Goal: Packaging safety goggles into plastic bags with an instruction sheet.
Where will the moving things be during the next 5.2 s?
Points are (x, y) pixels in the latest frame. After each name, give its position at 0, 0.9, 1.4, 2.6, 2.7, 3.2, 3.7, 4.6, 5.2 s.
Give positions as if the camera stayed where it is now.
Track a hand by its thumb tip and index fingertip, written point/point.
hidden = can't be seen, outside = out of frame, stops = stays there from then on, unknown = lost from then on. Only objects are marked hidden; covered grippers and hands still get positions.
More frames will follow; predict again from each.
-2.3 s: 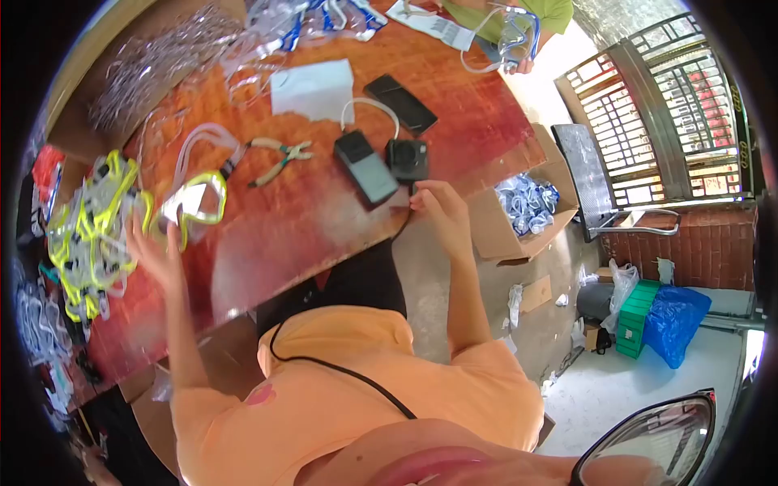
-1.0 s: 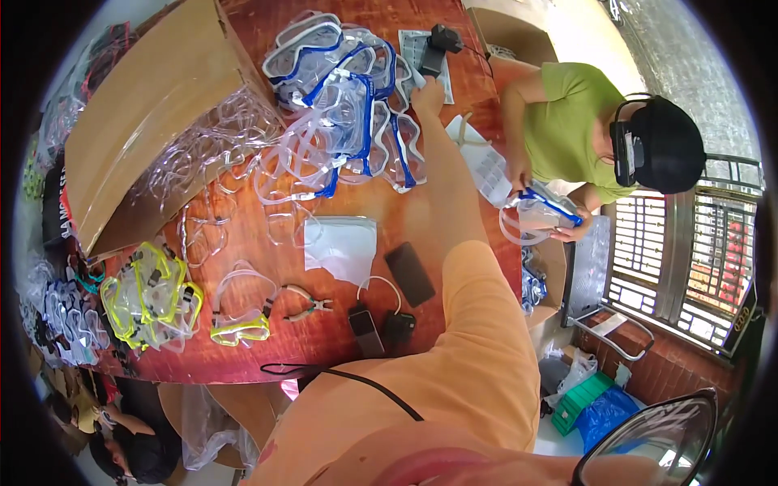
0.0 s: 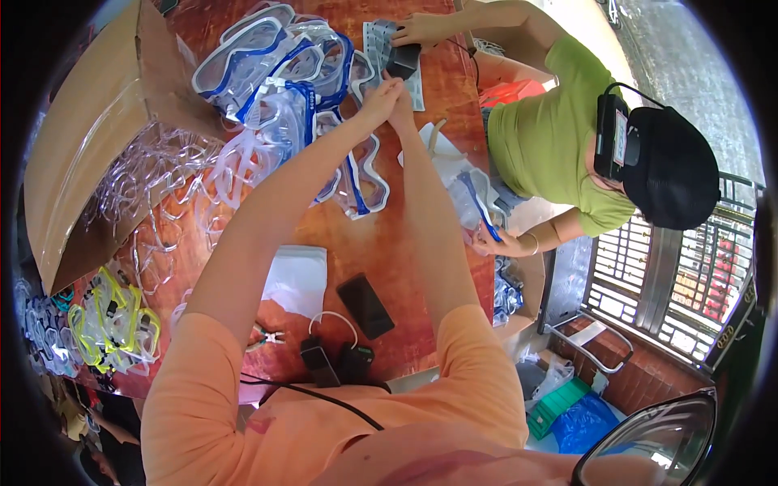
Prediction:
printed label sheet: (394, 67) (403, 98) outside (212, 446) (216, 452) (216, 466) (221, 453) (231, 449) (230, 452)
left hand: (399, 83)/(400, 78) (406, 118)/(399, 120) outside/(219, 479) (211, 437)/(202, 437) (217, 444)/(210, 440) (208, 453)/(211, 450) (222, 435)/(223, 434) stops
right hand: (378, 87)/(383, 80) (419, 97)/(420, 90) (280, 465)/(260, 435) (227, 430)/(226, 425) (227, 437)/(227, 433) (220, 455)/(214, 454) (231, 439)/(226, 437) (239, 439)/(236, 441) (237, 440)/(234, 441)

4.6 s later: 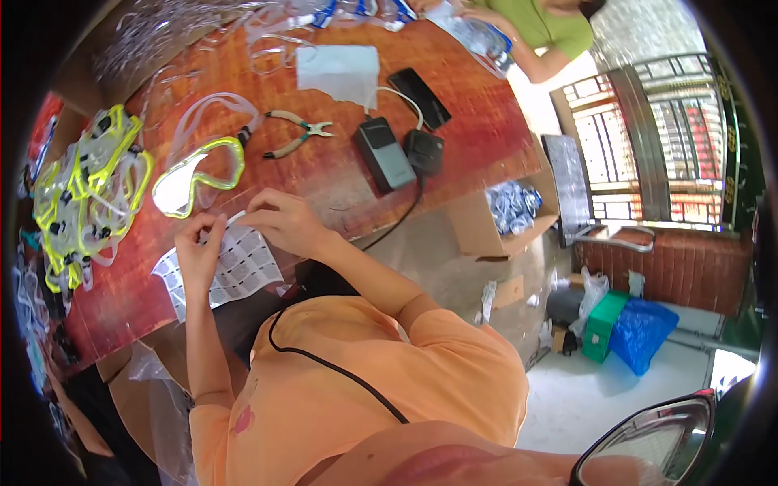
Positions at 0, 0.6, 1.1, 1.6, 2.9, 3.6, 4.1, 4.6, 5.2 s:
printed label sheet: (225, 267) (220, 270) (259, 231) (321, 171) (267, 245) (216, 323) (211, 322) stops
left hand: (221, 219)/(219, 229) (221, 215)/(223, 227) (253, 187)/(251, 196) (442, 4)/outside (264, 205)/(261, 195) (206, 280)/(204, 262) (201, 274)/(198, 257) (200, 285)/(193, 267) (197, 282)/(191, 264)
right hand: (251, 227)/(242, 221) (245, 226)/(238, 221) (290, 193)/(280, 186) (329, 154)/(319, 147) (283, 198)/(279, 190) (228, 277)/(216, 273) (219, 277)/(205, 278) (220, 281)/(210, 283) (217, 283)/(208, 276)

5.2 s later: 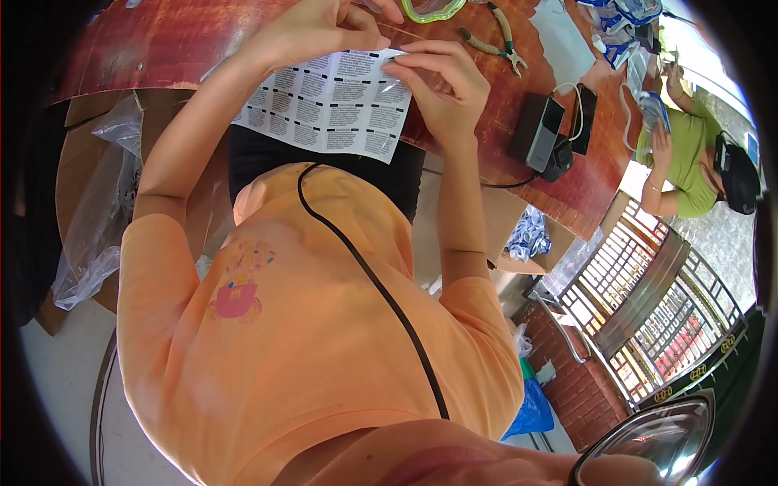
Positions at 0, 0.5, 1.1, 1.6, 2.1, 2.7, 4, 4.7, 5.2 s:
printed label sheet: (322, 102) (350, 102) (389, 116) (390, 118) (387, 122) (388, 123) (358, 131) (378, 116) (378, 124)
left hand: (386, 42)/(396, 20) (416, 39)/(428, 12) (444, 68)/(478, 34) (431, 56)/(425, 62) (450, 68)/(475, 41) (450, 69)/(482, 32) (419, 79)/(432, 38) (396, 53)/(413, 3) (399, 81)/(420, 14)
right hand: (392, 68)/(402, 51) (426, 51)/(454, 25) (442, 72)/(466, 60) (446, 78)/(457, 72) (432, 83)/(449, 77) (436, 79)/(452, 78) (431, 83)/(439, 87) (442, 81)/(466, 40) (451, 92)/(456, 73)

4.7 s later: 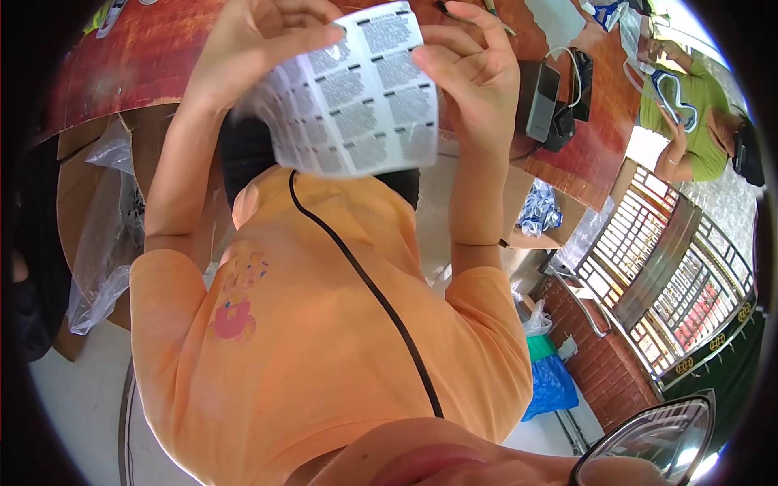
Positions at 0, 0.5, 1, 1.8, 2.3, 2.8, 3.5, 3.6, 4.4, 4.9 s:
printed label sheet: (350, 100) (345, 102) (344, 114) (339, 108) (332, 95) (314, 100) (294, 112) (284, 112) (267, 67) (267, 53)
small clear sticker: hidden hidden hidden hidden hidden hidden (331, 41) (328, 41) (395, 38) (360, 20)
left hand: (358, 28)/outside (365, 57)/outside (373, 53)/outside (358, 43)/outside (348, 31)/outside (327, 25)/outside (324, 59)/(316, 10) (322, 65)/(303, 8) (354, 35)/(354, 27) (352, 25)/(349, 19)
right hand: (420, 54)/(443, 9) (425, 63)/(427, 40) (406, 58)/(412, 30) (389, 37)/(393, 19) (384, 22)/(388, 14) (347, 34)/(348, 24) (344, 47)/(340, 41) (341, 47)/(336, 43) (404, 38)/(405, 32) (350, 32)/(358, 24)

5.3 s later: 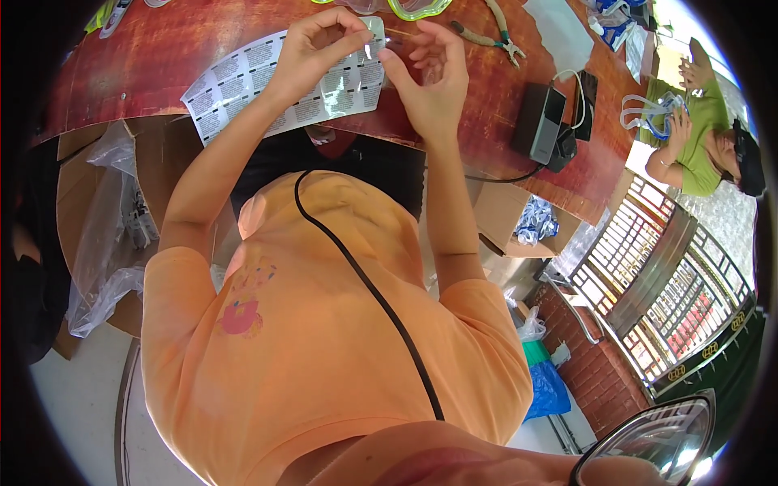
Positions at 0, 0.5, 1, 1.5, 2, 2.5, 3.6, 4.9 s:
printed label sheet: (277, 80) (277, 80) (277, 80) (277, 80) (277, 80) (277, 80) (277, 80) (297, 72)
yellow-rimmed goggles: (387, 6) outside outside outside outside outside outside outside
small clear sticker: (374, 45) (432, 4) outside hidden hidden hidden hidden hidden
left hand: (360, 38)/(356, 37) (371, 36)/(367, 21) (378, 50)/(373, 33) (376, 49)/(371, 31) (373, 50)/(369, 31) (374, 48)/(371, 27) (385, 66)/(377, 46) (393, 102)/(411, 69)
right hand: (385, 51)/(409, 36) (431, 5)/(433, 3) outside outside outside outside outside unknown

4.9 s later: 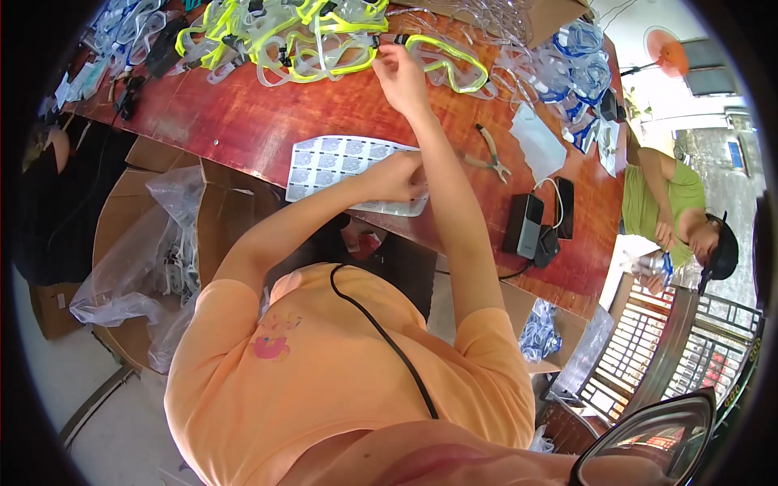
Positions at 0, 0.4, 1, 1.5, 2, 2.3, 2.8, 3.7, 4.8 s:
printed label sheet: (353, 174) (306, 157) (314, 143) (314, 143) (314, 143) (314, 143) (314, 143) (314, 143) (320, 138)
left hand: (420, 188)/(431, 169) (336, 168)/(350, 156) (353, 154)/(359, 139) (338, 185)/(342, 168) (320, 191)/(321, 176) (317, 190)/(318, 174) (344, 156)/(347, 142) (349, 148)/(351, 133) (341, 152)/(341, 139)

